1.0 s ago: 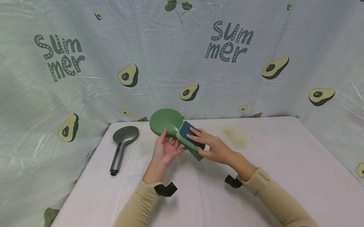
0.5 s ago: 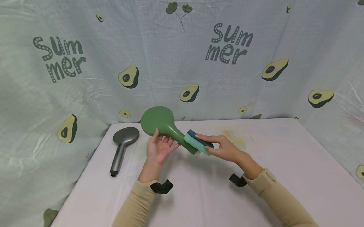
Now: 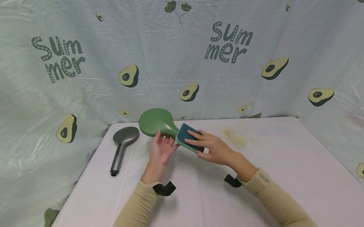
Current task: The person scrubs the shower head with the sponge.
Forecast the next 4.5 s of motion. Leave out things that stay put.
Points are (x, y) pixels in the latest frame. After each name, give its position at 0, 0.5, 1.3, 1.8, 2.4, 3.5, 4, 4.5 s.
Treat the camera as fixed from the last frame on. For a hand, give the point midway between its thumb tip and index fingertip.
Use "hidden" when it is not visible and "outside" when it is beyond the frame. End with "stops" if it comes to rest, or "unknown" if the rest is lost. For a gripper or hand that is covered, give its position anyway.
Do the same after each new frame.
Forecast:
green shower head: (166, 129) (169, 129) (166, 129) (166, 130) (170, 134) (179, 140) (180, 142) (181, 143)
blue and green sponge: (190, 138) (192, 136) (182, 135) (191, 144) (198, 134) (226, 121) (236, 121) (245, 122)
left hand: (161, 129) (163, 129) (164, 129) (167, 131) (169, 137) (175, 140) (176, 141) (177, 142)
right hand: (189, 146) (190, 135) (181, 146) (189, 151) (195, 144) (219, 124) (230, 123) (239, 124)

